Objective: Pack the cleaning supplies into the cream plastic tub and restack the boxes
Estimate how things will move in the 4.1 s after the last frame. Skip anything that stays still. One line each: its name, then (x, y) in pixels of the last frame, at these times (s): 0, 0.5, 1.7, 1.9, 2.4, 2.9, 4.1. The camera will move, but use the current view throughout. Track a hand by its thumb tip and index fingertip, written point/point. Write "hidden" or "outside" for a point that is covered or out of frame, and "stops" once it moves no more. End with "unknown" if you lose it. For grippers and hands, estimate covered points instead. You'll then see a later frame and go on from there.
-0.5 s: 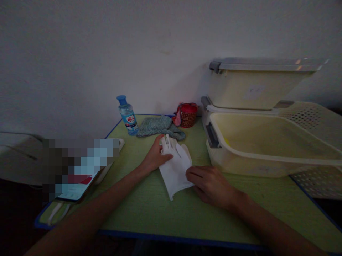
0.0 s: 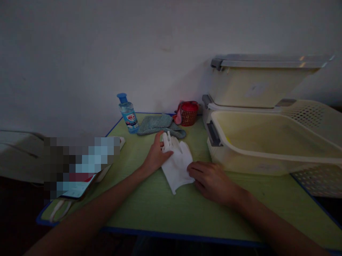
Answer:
pair of white gloves: (176, 161) (178, 162) (179, 162) (176, 158) (180, 173) (184, 176) (185, 178)
left hand: (173, 152)/(164, 132) (175, 152)/(167, 130) (172, 148)/(174, 137) (183, 165)/(186, 153) (191, 192)/(194, 168) (192, 199)/(195, 172) (193, 201)/(197, 172)
right hand: (197, 178)/(191, 179) (197, 176)/(190, 179) (196, 178)/(190, 180) (196, 179)/(190, 181) (193, 178)/(189, 186) (186, 154)/(188, 155) (188, 146)/(180, 139)

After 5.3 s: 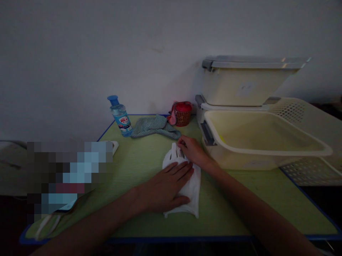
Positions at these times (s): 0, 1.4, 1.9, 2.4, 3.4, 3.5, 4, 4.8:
right hand: (179, 144)/(177, 146) (182, 144)/(177, 141) (182, 144)/(177, 144) (183, 142)/(177, 143) (175, 144)/(173, 145) (176, 142)/(174, 143) (175, 146)/(172, 147) (168, 154)/(170, 150)

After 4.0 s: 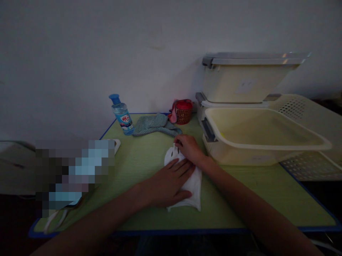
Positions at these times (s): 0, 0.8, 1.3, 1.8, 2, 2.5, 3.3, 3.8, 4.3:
pair of white gloves: (183, 176) (183, 176) (183, 175) (183, 176) (183, 175) (183, 174) (173, 166) (175, 165) (175, 164)
left hand: (193, 195)/(195, 168) (193, 196)/(195, 168) (192, 196)/(196, 169) (193, 196)/(196, 172) (193, 197)/(196, 172) (193, 196)/(196, 171) (180, 183)/(184, 158) (185, 184)/(186, 157) (187, 197)/(180, 188)
right hand: (176, 143)/(174, 144) (170, 152)/(172, 147) (171, 145)/(170, 145) (172, 147)/(169, 151) (172, 147)/(168, 148) (170, 144)/(169, 147) (194, 151)/(180, 147) (188, 153)/(180, 150) (189, 157)/(184, 162)

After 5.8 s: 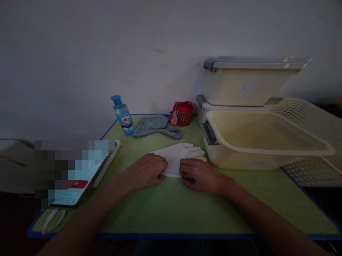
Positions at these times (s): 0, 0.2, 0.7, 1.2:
left hand: (159, 171)/(160, 174) (159, 170)/(160, 174) (159, 169)/(160, 173) (173, 165)/(170, 158)
right hand: (185, 177)/(184, 178) (184, 176)/(184, 178) (182, 176)/(183, 179) (179, 169)/(178, 168)

